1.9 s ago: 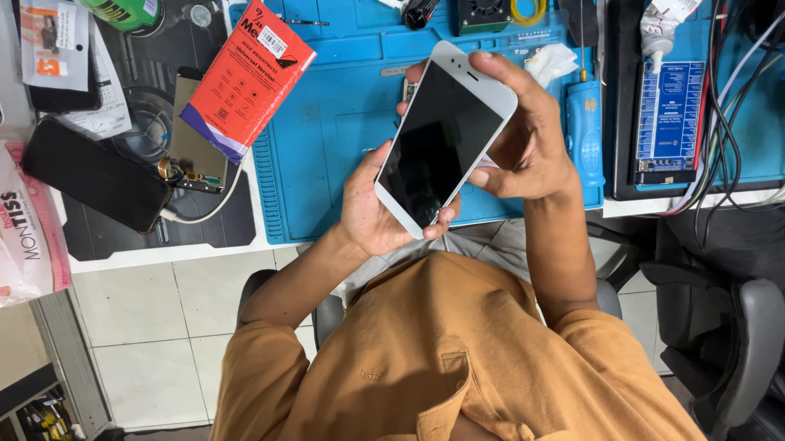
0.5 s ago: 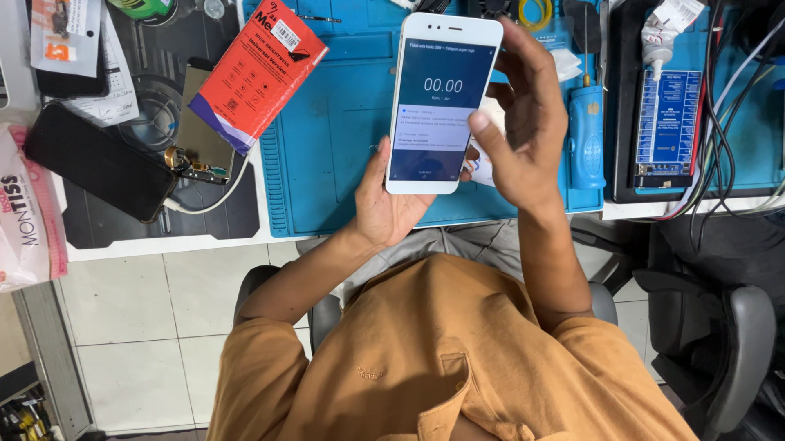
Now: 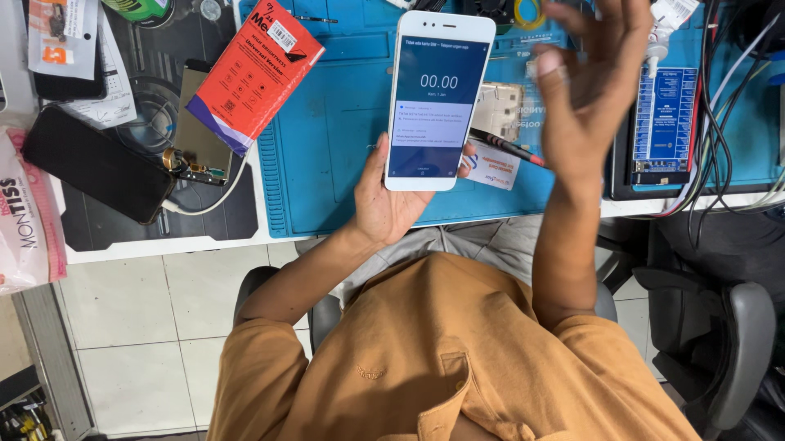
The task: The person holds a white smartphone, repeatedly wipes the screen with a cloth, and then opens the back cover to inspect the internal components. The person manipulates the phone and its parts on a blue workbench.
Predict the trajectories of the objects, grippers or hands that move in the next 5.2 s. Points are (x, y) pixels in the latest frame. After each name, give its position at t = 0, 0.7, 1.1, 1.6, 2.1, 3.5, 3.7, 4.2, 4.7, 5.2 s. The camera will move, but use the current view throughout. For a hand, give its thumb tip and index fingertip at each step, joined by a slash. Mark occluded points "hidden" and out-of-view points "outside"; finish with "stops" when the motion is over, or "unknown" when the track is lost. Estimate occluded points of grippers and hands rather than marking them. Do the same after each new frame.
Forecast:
white smartphone: (438, 102) (423, 86) (425, 85) (426, 87) (447, 95) (446, 106) (446, 106) (444, 99) (446, 100) (451, 101)
printed screen protective film with yellow tab: hidden hidden hidden (505, 179) (435, 164) (445, 112) (445, 112) (445, 127) (444, 176) (448, 164)
left hand: (379, 132)/(446, 122) (372, 117)/(435, 102) (375, 117)/(434, 99) (376, 116)/(435, 102) (388, 131)/(451, 119) (390, 131)/(454, 116) (389, 131)/(454, 116) (388, 128)/(448, 115) (389, 128)/(452, 115) (394, 132)/(441, 117)
right hand: (529, 61)/outside (544, 161)/(542, 138) (551, 139)/(557, 135) (593, 232)/(596, 214) (502, 140)/(509, 120) (515, 70)/(510, 53) (512, 71)/(513, 55) (522, 105)/(526, 80) (521, 179)/(526, 154) (530, 158)/(532, 135)

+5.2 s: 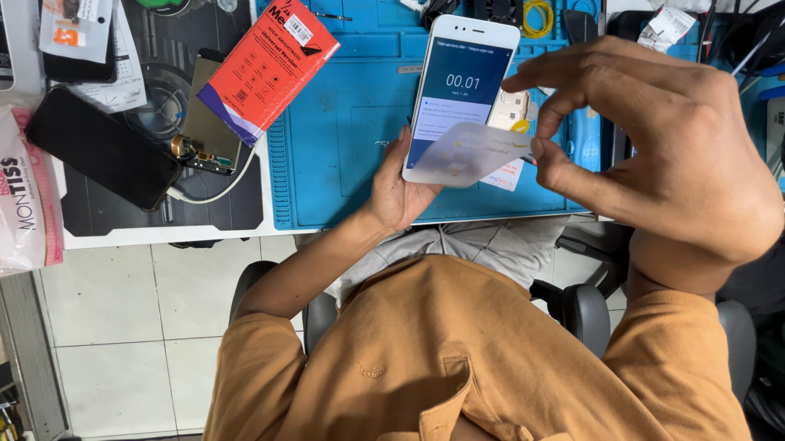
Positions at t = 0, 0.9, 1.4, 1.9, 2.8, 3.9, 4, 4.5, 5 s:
printed screen protective film with yellow tab: (467, 153) (468, 142) (464, 125) (466, 115) (467, 113) (461, 111) (460, 111) (462, 120) (458, 150)
left hand: (402, 128)/(448, 116) (404, 132)/(449, 124) (406, 134)/(466, 123) (407, 135)/(470, 125) (407, 138)/(472, 128) (405, 139)/(469, 126) (404, 137)/(468, 125) (404, 134)/(462, 121) (400, 133)/(457, 142)
right hand: (548, 150)/(552, 126) (539, 122)/(550, 102) (540, 92)/(552, 80) (537, 78)/(546, 68) (541, 77)/(543, 59) (528, 57)/(537, 53) (530, 60)/(538, 56) (528, 90)/(536, 83) (523, 158)/(532, 145)

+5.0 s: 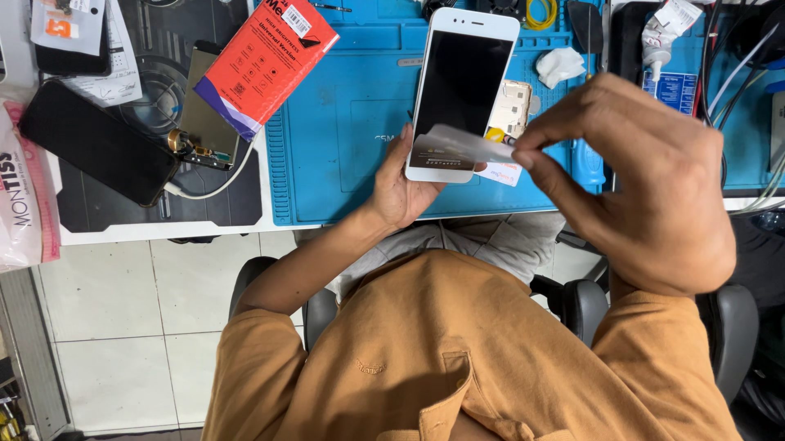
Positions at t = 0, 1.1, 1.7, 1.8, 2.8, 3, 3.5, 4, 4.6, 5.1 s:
white smartphone: (460, 96) (464, 101) (464, 105) (464, 106) (466, 108) stops
printed screen protective film with yellow tab: (461, 146) (470, 142) (466, 126) (465, 123) (467, 116) stops
left hand: (402, 128)/(460, 138) (405, 135)/(446, 128) (404, 131)/(468, 123) (404, 132)/(471, 124) (405, 134)/(472, 124) (404, 133)/(470, 124) (406, 135)/(471, 127) stops
right hand: (527, 154)/(537, 141) (530, 105)/(551, 97) (540, 84)/(551, 81) (539, 79)/(550, 76) (540, 67)/(555, 60) (540, 68)/(553, 57) (541, 64)/(551, 55) (539, 61)/(548, 57) (535, 57)/(545, 52) (539, 54)/(544, 48)

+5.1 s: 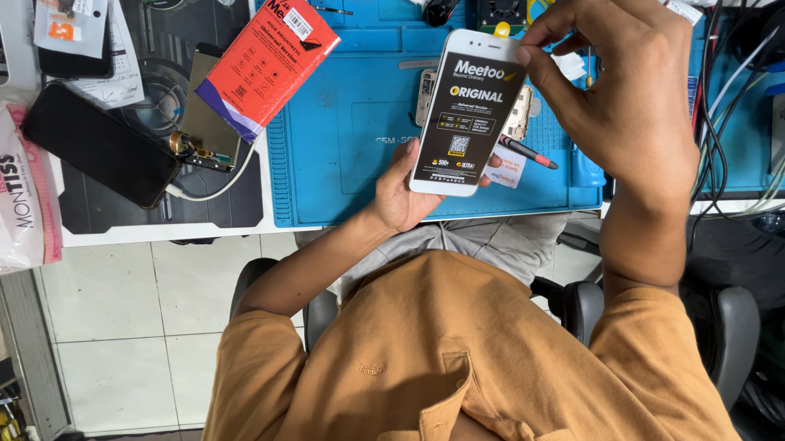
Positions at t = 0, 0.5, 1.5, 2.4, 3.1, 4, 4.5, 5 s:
white smartphone: (467, 113) (468, 113) (467, 109) (467, 110) (460, 106) (463, 109) (470, 115) (478, 129)
printed screen protective film with yellow tab: (467, 113) (468, 113) (467, 112) (468, 112) (461, 108) (464, 111) (470, 118) (478, 130)
left hand: (410, 137)/(474, 130) (414, 137)/(480, 129) (411, 135)/(467, 126) (414, 136)/(467, 127) (404, 134)/(465, 123) (404, 136)/(463, 126) (412, 139)/(472, 131) (421, 143)/(482, 145)
right hand: (540, 54)/(545, 48) (528, 45)/(532, 35) (454, 110)/(520, 2) (445, 131)/(533, 11) (478, 130)/(589, 6) (476, 148)/(595, 23) (469, 125)/(551, 12) (487, 55)/(507, 39)

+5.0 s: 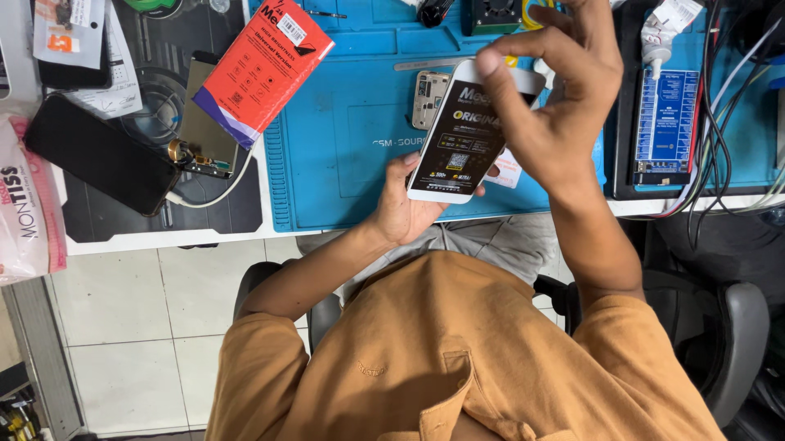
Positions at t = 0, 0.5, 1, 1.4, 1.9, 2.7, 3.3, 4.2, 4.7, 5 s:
white smartphone: (470, 132) (462, 131) (469, 138) (473, 140) (474, 138) (454, 115) (466, 112) (500, 103) (499, 115) (511, 143)
printed screen protective film with yellow tab: (470, 134) (461, 133) (468, 139) (472, 141) (473, 140) (454, 117) (464, 115) (500, 106) (499, 118) (512, 147)
left hand: (414, 147)/(476, 147) (402, 134)/(473, 151) (405, 139)/(475, 163) (404, 141)/(478, 158) (407, 139)/(477, 155) (395, 143)/(462, 130) (403, 140)/(467, 125) (426, 130)/(499, 121) (439, 144)/(495, 120) (459, 181)/(510, 153)
right hand: (474, 60)/(494, 43) (509, 171)/(513, 26) (492, 167)/(525, 16) (500, 171)/(535, 21) (528, 174)/(508, 23) (441, 184)/(523, 33) (469, 145)/(525, 32) (503, 163)/(579, 30) (503, 148)/(572, 43) (593, 128)/(564, 65)

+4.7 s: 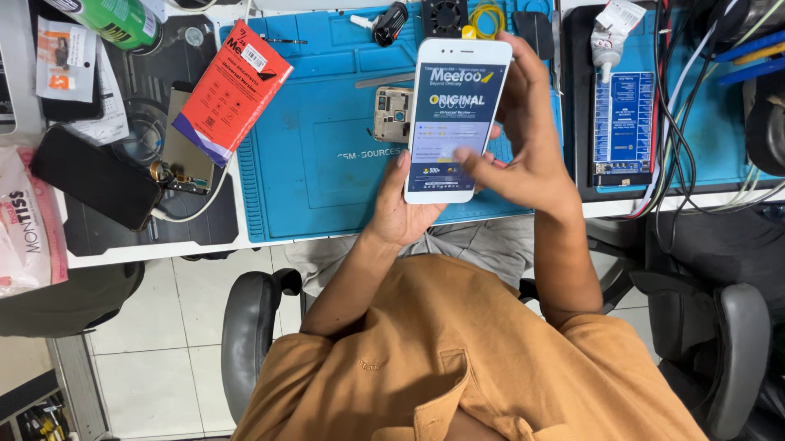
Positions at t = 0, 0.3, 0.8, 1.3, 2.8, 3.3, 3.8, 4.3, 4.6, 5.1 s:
white smartphone: (455, 121) (463, 148) (498, 226) (503, 243) (435, 142) (437, 139) (436, 133) (426, 133) (434, 135) (435, 136)
printed screen protective film with yellow tab: (455, 124) (464, 152) hidden hidden (435, 144) (437, 141) (436, 136) (426, 135) (432, 138) (435, 139)
left hand: (401, 153)/(461, 125) (415, 188)/(469, 158) (462, 265)/(488, 221) (461, 279)/(489, 236) (385, 175)/(454, 148) (387, 170)/(455, 139) (387, 166)/(452, 142) (375, 153)/(443, 129) (381, 148)/(450, 138) (381, 150)/(448, 139)
right hand: (458, 154)/(509, 47) (534, 130)/(507, 69) (537, 191)/(517, 185) (530, 215)/(518, 200) (470, 124)/(467, 116) (467, 119)/(464, 114) (466, 113)/(463, 109) (488, 129)/(473, 69) (480, 147)/(479, 46) (470, 148)/(479, 63)

